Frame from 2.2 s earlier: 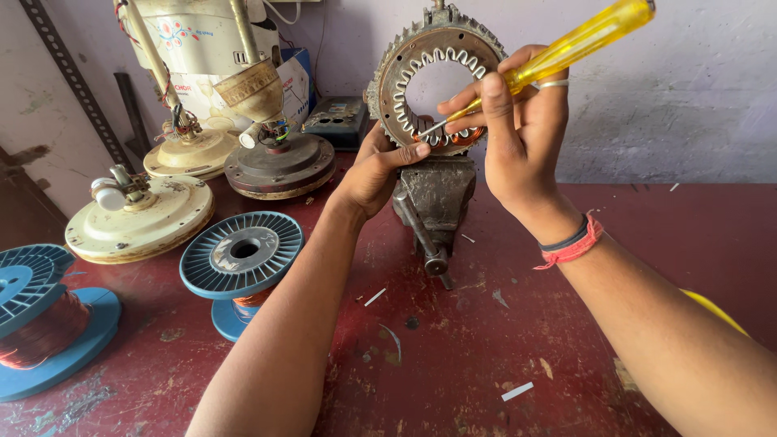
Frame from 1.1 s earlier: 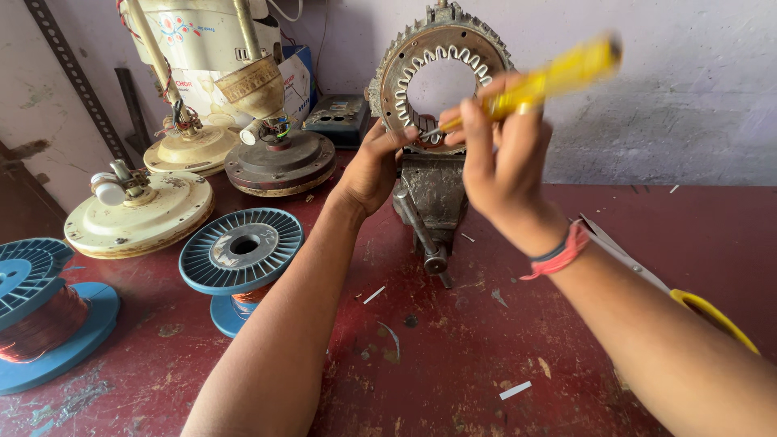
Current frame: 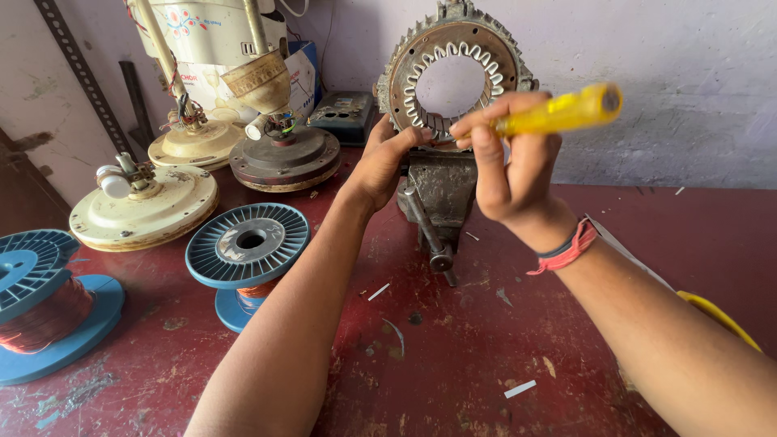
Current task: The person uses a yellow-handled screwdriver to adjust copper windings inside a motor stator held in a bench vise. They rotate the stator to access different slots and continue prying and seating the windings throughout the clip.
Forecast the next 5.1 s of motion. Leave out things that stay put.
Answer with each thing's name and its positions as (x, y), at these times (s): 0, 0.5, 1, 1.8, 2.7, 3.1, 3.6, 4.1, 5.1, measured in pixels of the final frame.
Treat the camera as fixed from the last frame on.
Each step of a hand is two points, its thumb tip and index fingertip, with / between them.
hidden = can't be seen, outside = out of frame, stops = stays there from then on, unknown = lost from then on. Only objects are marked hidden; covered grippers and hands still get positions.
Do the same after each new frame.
yellow-handled screwdriver: (512, 124) (567, 130) (553, 102) (537, 74) (528, 89) (513, 150) (482, 206) (464, 184) (519, 68)
left hand: (426, 132)/(423, 113) (435, 140)/(420, 110) (437, 139)/(420, 111) (438, 141)/(426, 111) (438, 141)/(428, 112) (438, 141)/(429, 113) (436, 141)/(425, 113) (432, 142)/(425, 113) (439, 145)/(427, 114)
right hand: (480, 125)/(486, 113) (529, 132)/(539, 110) (515, 97)/(536, 92) (501, 84)/(520, 70) (498, 96)/(489, 109) (492, 133)/(491, 150) (468, 187)/(472, 184) (449, 164)/(455, 169) (495, 82)/(495, 83)

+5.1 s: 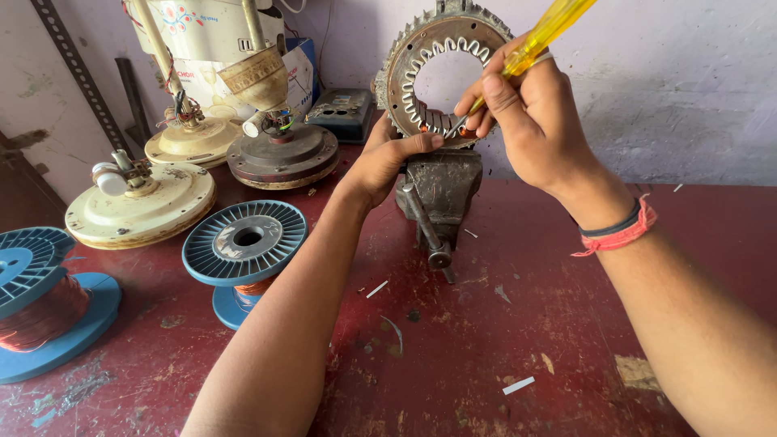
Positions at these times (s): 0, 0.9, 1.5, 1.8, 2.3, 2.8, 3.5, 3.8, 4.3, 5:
yellow-handled screwdriver: (516, 63) (501, 70) (491, 78) (487, 90) (525, 126) (501, 151) (442, 193) (440, 184) (482, 185) (567, 188)
left hand: (436, 140)/(425, 110) (435, 142)/(422, 111) (434, 140)/(423, 109) (430, 140)/(421, 107) (430, 140)/(419, 108) (432, 140)/(420, 109) (426, 135)/(419, 111) (428, 136)/(423, 113) (430, 137)/(427, 110) (408, 18)/outside
right hand: (493, 76)/(492, 78) (480, 79)/(486, 81) (468, 85)/(475, 88) (462, 99)/(470, 98) (494, 124)/(501, 118) (476, 143)/(483, 134) (441, 160)/(450, 162) (440, 146)/(448, 151) (457, 157)/(476, 169) (536, 174)/(551, 183)

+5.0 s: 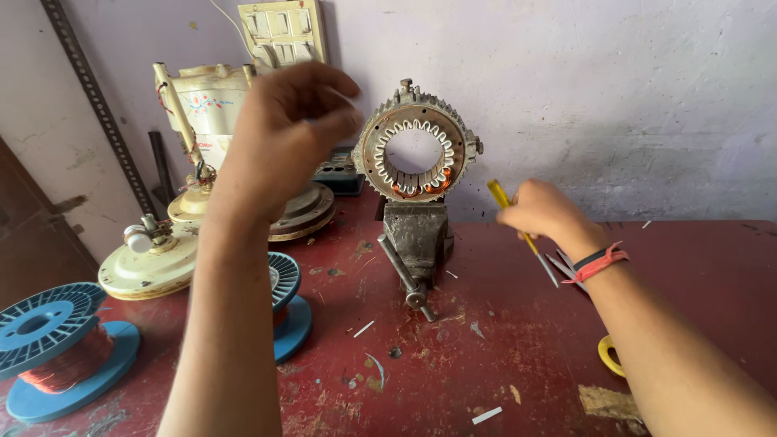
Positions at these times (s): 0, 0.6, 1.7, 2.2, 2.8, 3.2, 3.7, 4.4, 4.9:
yellow-handled screwdriver: (523, 231) (518, 278) (501, 284) stops
left hand: (353, 121)/(356, 100) (371, 238)/(368, 220) (384, 211)/(417, 210) (393, 209)/(423, 212) (403, 205)/(404, 202) (401, 197)/(400, 203) (408, 196)/(407, 202) (406, 192)/(400, 198) (343, 142)/(344, 142)
right hand: (503, 217)/(519, 225) (497, 272)/(520, 269) (422, 257)/(421, 248) (404, 251)/(403, 245) (430, 197)/(436, 193) (409, 211)/(410, 209) (400, 214)/(407, 216) (412, 200)/(412, 199) (429, 192)/(426, 188)

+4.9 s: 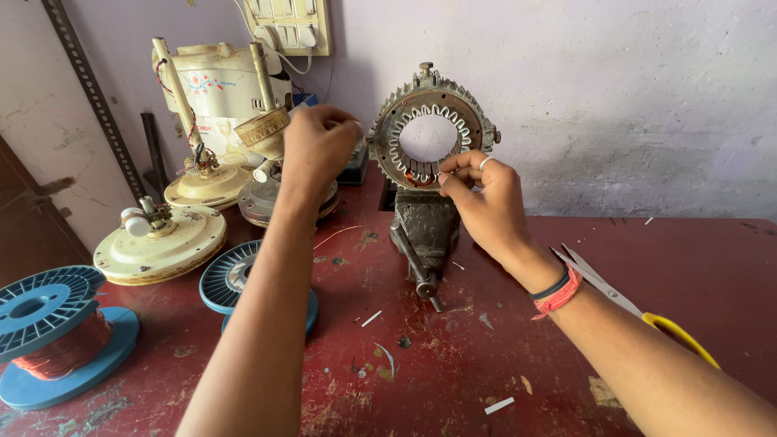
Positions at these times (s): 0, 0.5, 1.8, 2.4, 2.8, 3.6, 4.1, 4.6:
left hand: (357, 126)/(357, 126) (343, 117)/(400, 127) (360, 109)/(408, 126) (358, 113)/(407, 129) (362, 120)/(407, 137) (368, 139)/(399, 146) (374, 169)/(395, 157) (402, 171)/(418, 162)
right hand: (445, 179)/(442, 176) (445, 168)/(435, 165) (406, 179)/(408, 172) (406, 175)/(409, 174) (407, 179)/(411, 178) (406, 182)/(409, 178) (426, 191)/(429, 185) (429, 163)/(435, 161)

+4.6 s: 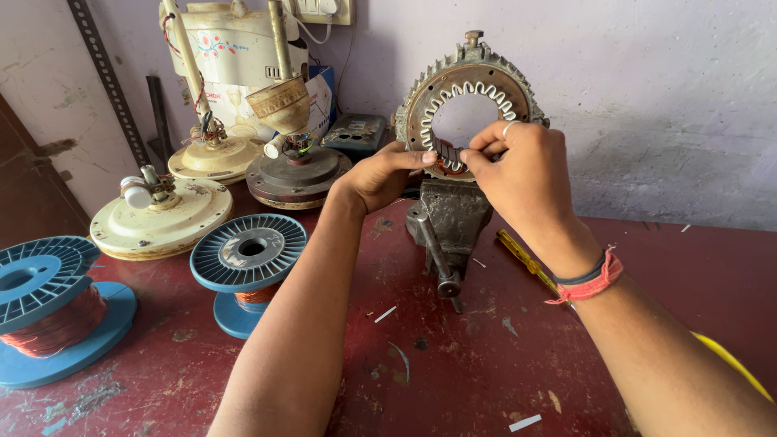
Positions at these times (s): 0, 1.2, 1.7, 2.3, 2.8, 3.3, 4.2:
left hand: (431, 157)/(445, 148) (442, 175)/(448, 152) (439, 166)/(443, 143) (440, 174)/(430, 160) (449, 174)/(430, 129) (442, 172)/(433, 147) (442, 168)/(440, 144)
right hand: (465, 150)/(472, 148) (458, 200)/(461, 201) (552, 126)/(555, 118) (512, 179)/(491, 142) (492, 175)/(496, 159) (480, 215)/(460, 193) (453, 250)/(440, 232)

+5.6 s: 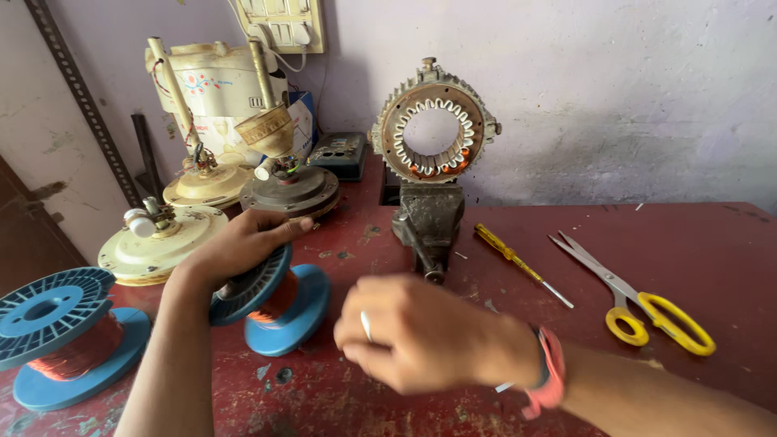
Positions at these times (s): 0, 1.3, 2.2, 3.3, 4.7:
small blue spool of copper wire: (267, 295) (304, 284) (242, 294) (292, 230) (254, 276)
left hand: (305, 224)/(285, 238) (302, 174)/(290, 220) (224, 182)/(219, 236) (217, 167)/(230, 200) (237, 197)/(229, 214)
right hand: (357, 359)/(357, 347) (450, 334)/(432, 352) (477, 276)/(473, 294) (452, 305)/(480, 242) outside

